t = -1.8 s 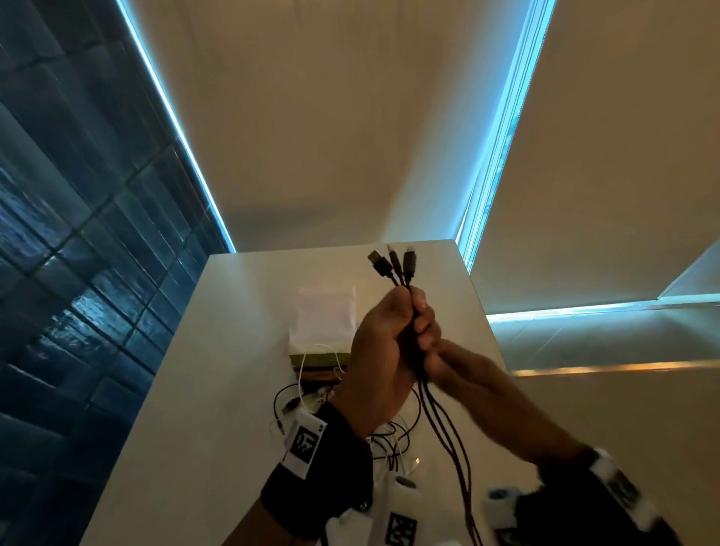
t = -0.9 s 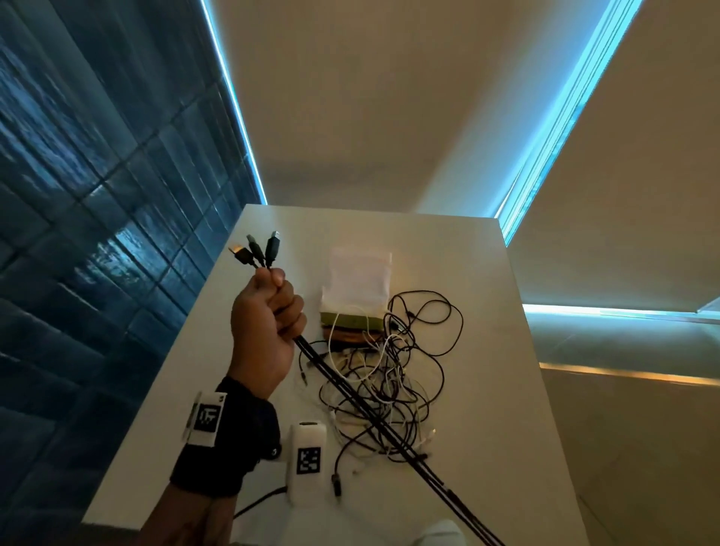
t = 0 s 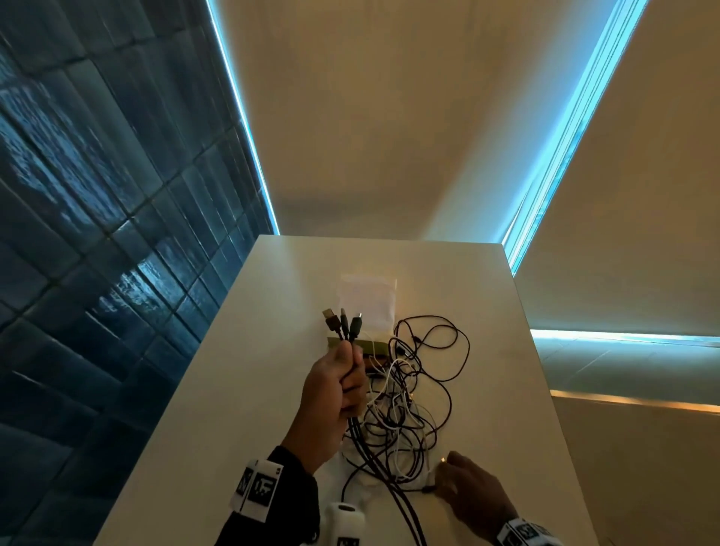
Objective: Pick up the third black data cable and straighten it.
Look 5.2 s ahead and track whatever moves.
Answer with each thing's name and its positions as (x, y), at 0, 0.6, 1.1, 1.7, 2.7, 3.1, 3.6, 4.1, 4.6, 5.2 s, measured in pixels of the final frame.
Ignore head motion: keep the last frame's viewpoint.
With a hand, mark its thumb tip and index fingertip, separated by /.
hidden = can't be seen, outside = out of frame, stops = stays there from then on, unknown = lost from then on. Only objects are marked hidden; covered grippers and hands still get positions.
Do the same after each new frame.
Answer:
bunch of black data cables: (366, 448) (392, 426) (379, 390) (364, 377) (355, 390) (317, 394) (352, 398) (361, 387) (322, 379) (353, 392)
black data cable: (407, 473) (414, 371) (386, 354) (377, 352) (357, 334) (330, 347) (350, 280) (362, 340) (336, 340) (340, 278)
left hand: (347, 343)/(360, 363) (413, 333)/(417, 348) (356, 302)/(373, 323) (330, 269)/(338, 282) (306, 280)/(312, 294) (253, 279)/(261, 292) (316, 301)/(331, 308) (320, 288)/(322, 301) (259, 266)/(263, 281) (307, 291)/(323, 295)
right hand: (433, 488)/(433, 476) (412, 316)/(414, 322) (384, 343)/(385, 355) (386, 364)/(386, 387) (365, 336)/(374, 357) (391, 366)/(396, 384) (372, 297)/(367, 307) (374, 345)/(373, 371) (398, 374)/(400, 397) (349, 295)/(349, 308)

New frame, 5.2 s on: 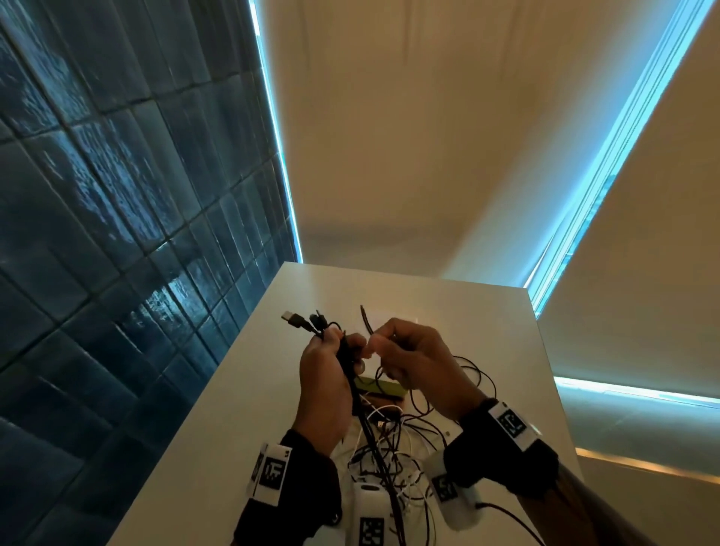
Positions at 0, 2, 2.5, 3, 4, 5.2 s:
bunch of black data cables: (370, 439) hidden hidden hidden (386, 397) (400, 395)
black data cable: (433, 378) (433, 378) (433, 378) (433, 378) (426, 368) (431, 326)

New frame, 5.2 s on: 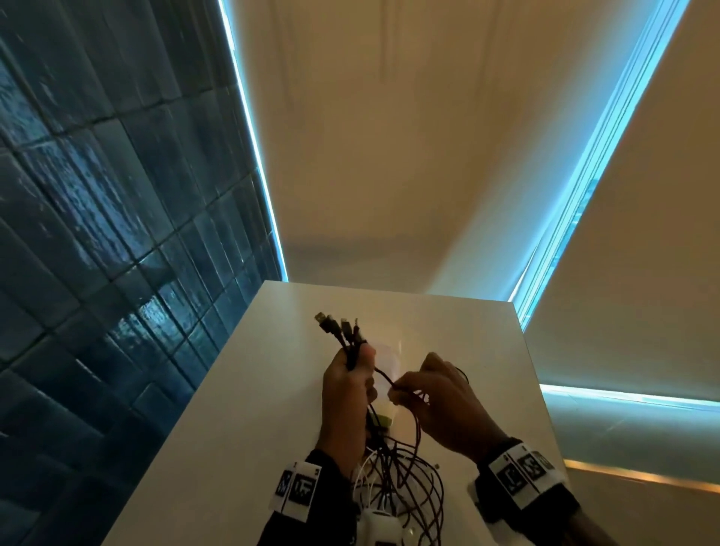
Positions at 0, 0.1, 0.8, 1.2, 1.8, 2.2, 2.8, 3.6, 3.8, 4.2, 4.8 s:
bunch of black data cables: (378, 439) (378, 441) (376, 443) (354, 450) (364, 458) (356, 462) (310, 456) (358, 457) (348, 459) (316, 455) (338, 462)
black data cable: (398, 388) (398, 389) (386, 400) (381, 408) (361, 405) (361, 395) (358, 408) (379, 390) (365, 415) (360, 408) (356, 372)
left hand: (368, 347)/(378, 348) (365, 343)/(381, 352) (336, 337)/(351, 358) (298, 330)/(309, 355) (330, 335)/(348, 355) (315, 338)/(333, 361) (239, 327)/(254, 342) (320, 351)/(335, 365) (295, 337)/(303, 354) (247, 317)/(259, 338) (306, 361)/(317, 374)
right hand: (392, 398)/(388, 397) (391, 397)/(386, 398) (378, 419)/(397, 428) (410, 411)/(403, 422) (353, 412)/(354, 420) (368, 384)/(362, 379) (427, 426)/(434, 447) (367, 420)/(368, 439) (390, 428)/(390, 450) (422, 431)/(420, 456) (360, 405)/(362, 435)

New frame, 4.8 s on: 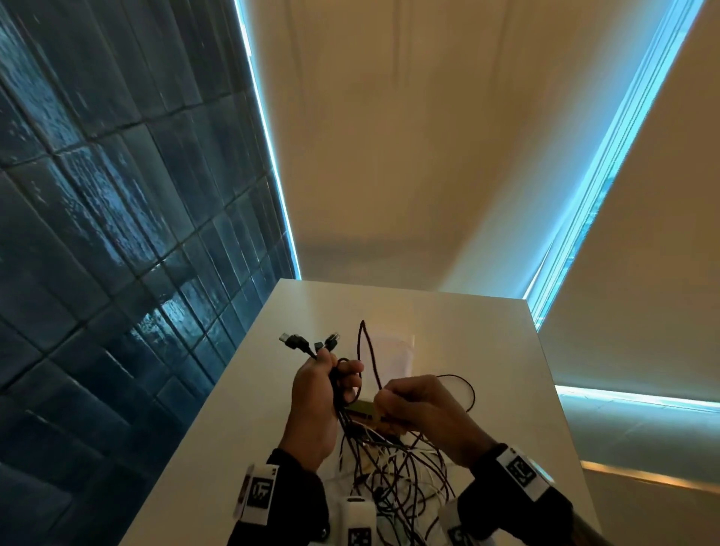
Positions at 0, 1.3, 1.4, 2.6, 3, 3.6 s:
bunch of black data cables: (356, 445) (326, 440) (320, 438) (337, 437) (339, 435) hidden
black data cable: (372, 360) (354, 395) (351, 393) (361, 395) (375, 383) hidden
left hand: (324, 350)/(335, 362) (269, 320)/(278, 340) (258, 318)/(266, 338) (291, 337)/(297, 355) (300, 334)/(311, 352) unknown
right hand: (376, 391)/(379, 419) (400, 411)/(399, 431) (403, 419)/(400, 433) (400, 413)/(393, 418) (431, 403)/(411, 401) unknown

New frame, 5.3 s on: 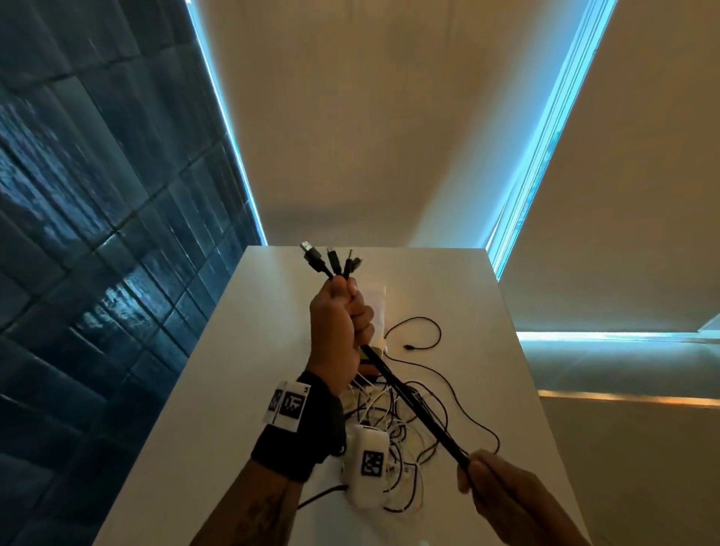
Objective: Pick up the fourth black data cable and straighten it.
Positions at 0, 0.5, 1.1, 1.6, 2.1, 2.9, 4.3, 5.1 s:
bunch of black data cables: hidden hidden hidden (372, 358) (386, 366) (377, 370) (354, 363) (319, 377)
thin black data cable: (440, 375) (440, 375) (440, 375) (437, 367) (383, 307) (380, 332) (360, 349) (379, 344)

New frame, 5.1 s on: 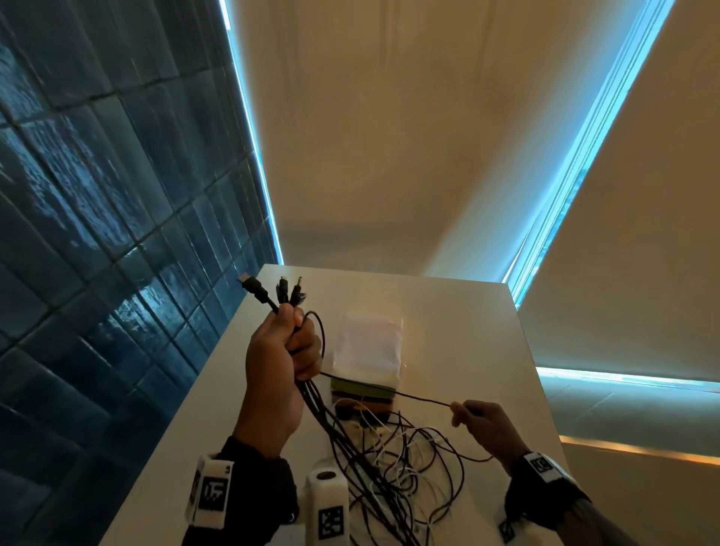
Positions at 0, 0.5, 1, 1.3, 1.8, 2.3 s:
bunch of black data cables: (335, 433) (362, 434) (350, 425) (335, 432) (345, 434) (371, 426)
thin black data cable: (399, 393) (376, 362) (365, 396) (388, 392) (390, 339) (371, 363)
left hand: (289, 307)/(299, 326) (337, 329)/(358, 343) (303, 310)/(313, 322) (288, 307)/(297, 326) (310, 321)/(318, 336) (317, 316)/(328, 325)
right hand: (452, 403)/(454, 425) (387, 369)/(383, 374) (397, 415)/(395, 431) (428, 401)/(430, 420) (424, 346)/(419, 356) (375, 412)/(377, 419)

